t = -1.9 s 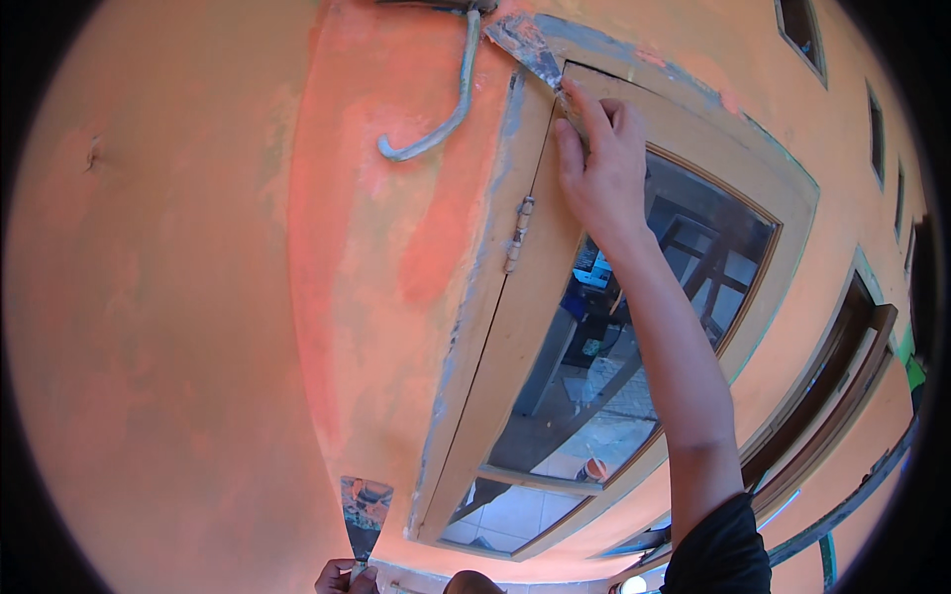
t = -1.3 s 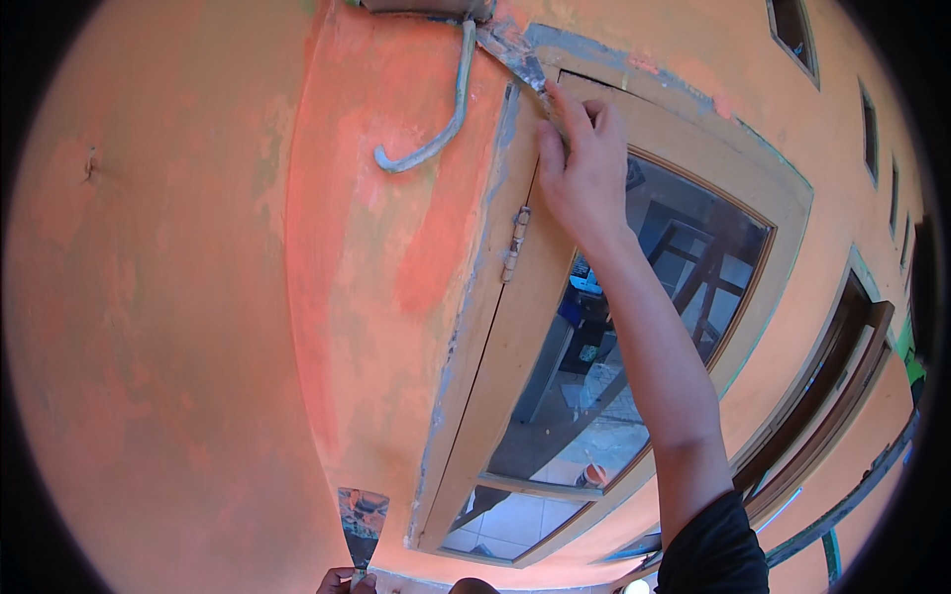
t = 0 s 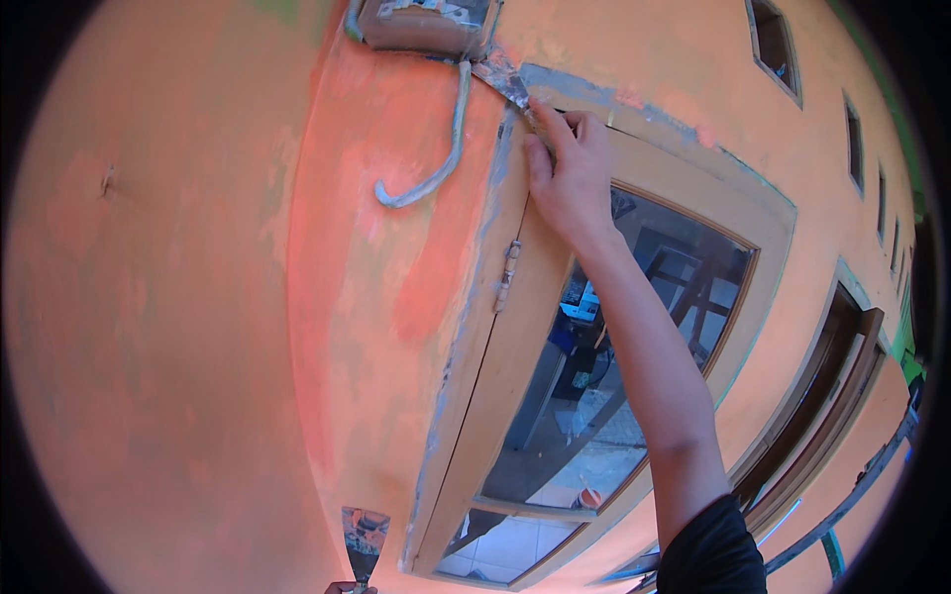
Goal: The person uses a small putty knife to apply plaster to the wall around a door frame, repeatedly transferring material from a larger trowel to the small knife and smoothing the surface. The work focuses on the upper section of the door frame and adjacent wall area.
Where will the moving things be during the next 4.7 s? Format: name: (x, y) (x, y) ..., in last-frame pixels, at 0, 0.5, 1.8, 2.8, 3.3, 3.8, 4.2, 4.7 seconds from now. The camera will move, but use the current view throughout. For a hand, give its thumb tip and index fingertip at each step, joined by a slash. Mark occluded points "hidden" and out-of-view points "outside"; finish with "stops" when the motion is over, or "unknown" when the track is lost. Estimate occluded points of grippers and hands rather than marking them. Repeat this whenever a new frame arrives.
narrow putty knife: (522, 101) (504, 96) (544, 134) (512, 132) (549, 371) (504, 474) (478, 514) (442, 522)
wide putty knife: (363, 561) hidden (376, 559) (383, 556) (390, 557) (386, 574) (386, 566) (385, 560)
right hand: (539, 143)/(539, 107) (522, 147)/(516, 104) (556, 194)/(558, 149) (525, 178)/(530, 143) (609, 382)/(569, 376) (551, 489)/(537, 463) (532, 528)/(512, 513) (489, 542)/(471, 523)

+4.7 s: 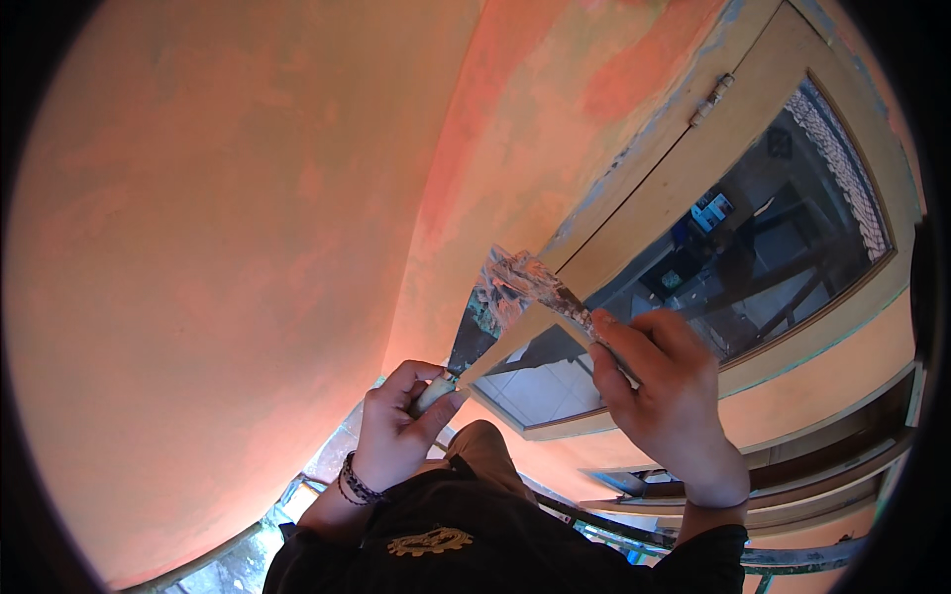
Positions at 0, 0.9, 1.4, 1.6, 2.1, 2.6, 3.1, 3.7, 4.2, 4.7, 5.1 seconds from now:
narrow putty knife: (574, 310) (537, 333) (577, 337) (607, 308) (799, 78) outside outside outside outside outside outside
wide putty knife: (471, 342) (472, 348) (437, 319) (443, 326) (444, 355) (440, 356) (432, 351) (440, 353) (433, 353) (416, 354) (412, 350)
left hand: (456, 397)/(447, 380) (468, 395)/(458, 387) (438, 363)/(427, 360) (441, 369)/(430, 366) (438, 384)/(431, 384) (435, 382)/(429, 382) (426, 380)/(420, 381) (432, 383)/(426, 382) (429, 381)/(422, 381) (412, 384)/(403, 385) (406, 385)/(399, 386)
right hand: (607, 356)/(607, 322) (565, 372)/(562, 347) (607, 351)/(596, 340) (645, 319)/(619, 317) (803, 125)/(817, 108) (753, 21)/(770, 6) outside (737, 2)/outside (766, 30)/(771, 10) (746, 14)/outside (733, 6)/outside

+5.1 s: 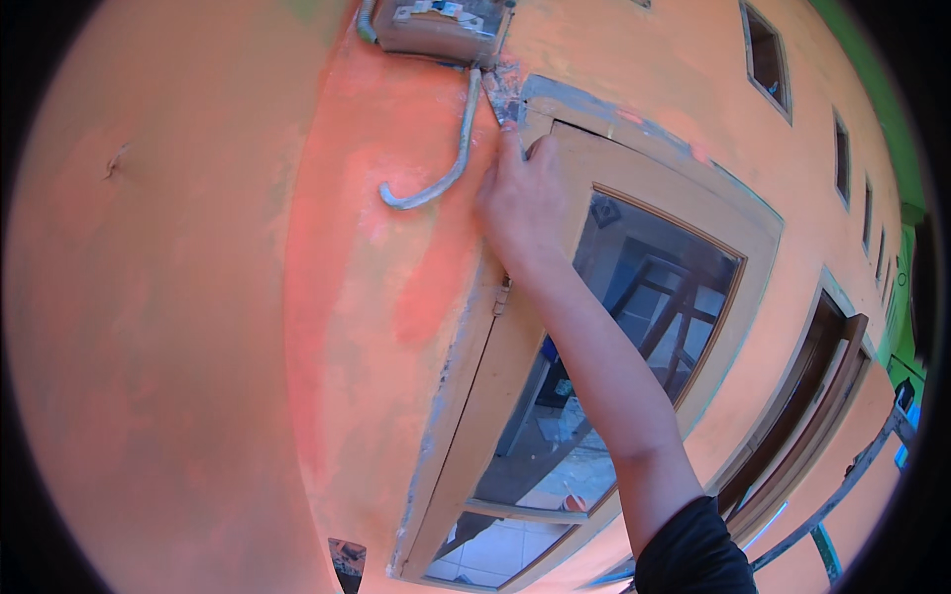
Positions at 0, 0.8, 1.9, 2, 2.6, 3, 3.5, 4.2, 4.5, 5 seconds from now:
narrow putty knife: (508, 117) (509, 128) (556, 269) (556, 333) (469, 523) (497, 538) (512, 479) (472, 549) (468, 546) (430, 560)
wide putty knife: (348, 573) (348, 572) (363, 569) (380, 559) outside outside outside (360, 585) (360, 583) (360, 577)
left hand: outside outside outside/(364, 593) outside/(375, 591) outside outside outside outside outside outside
right hand: (501, 164)/(512, 131) (510, 173)/(520, 142) (593, 292)/(567, 273) (594, 352)/(560, 337) (492, 526)/(482, 507) (522, 536)/(514, 522) (537, 478)/(521, 476) (508, 555)/(485, 547) (498, 552)/(477, 545) (460, 564)/(439, 563)

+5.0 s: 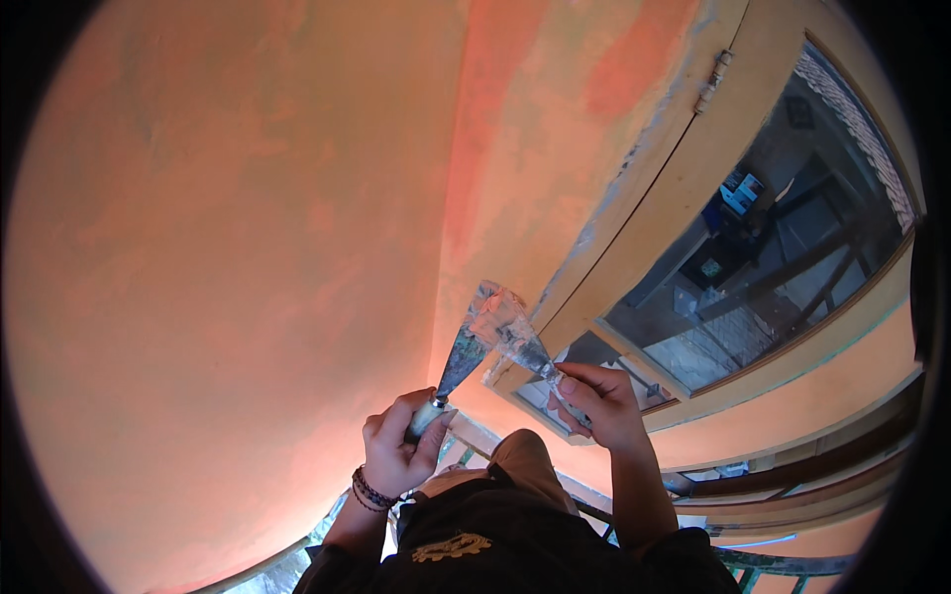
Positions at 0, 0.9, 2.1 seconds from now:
narrow putty knife: (541, 365) (568, 362) (696, 198)
wide putty knife: (461, 362) (462, 375) (446, 383)
right hand: (568, 380)/(547, 372) (590, 381)/(574, 362) (722, 241)/(687, 213)

